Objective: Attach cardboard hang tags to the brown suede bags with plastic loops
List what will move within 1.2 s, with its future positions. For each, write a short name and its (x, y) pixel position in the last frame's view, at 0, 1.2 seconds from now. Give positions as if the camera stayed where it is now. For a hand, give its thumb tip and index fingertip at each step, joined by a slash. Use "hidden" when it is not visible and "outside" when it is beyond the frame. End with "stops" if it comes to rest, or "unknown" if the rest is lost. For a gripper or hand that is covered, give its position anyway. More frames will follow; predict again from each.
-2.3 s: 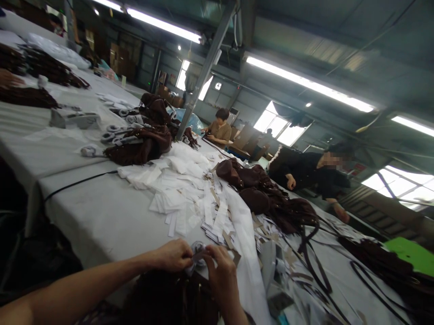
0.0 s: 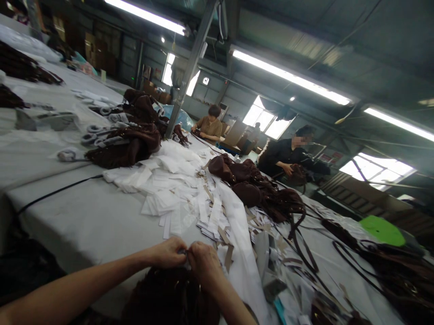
coiled strap wrapped in white paper: (187, 258) (189, 244)
left hand: (185, 257)/(183, 261) (191, 235)/(188, 243)

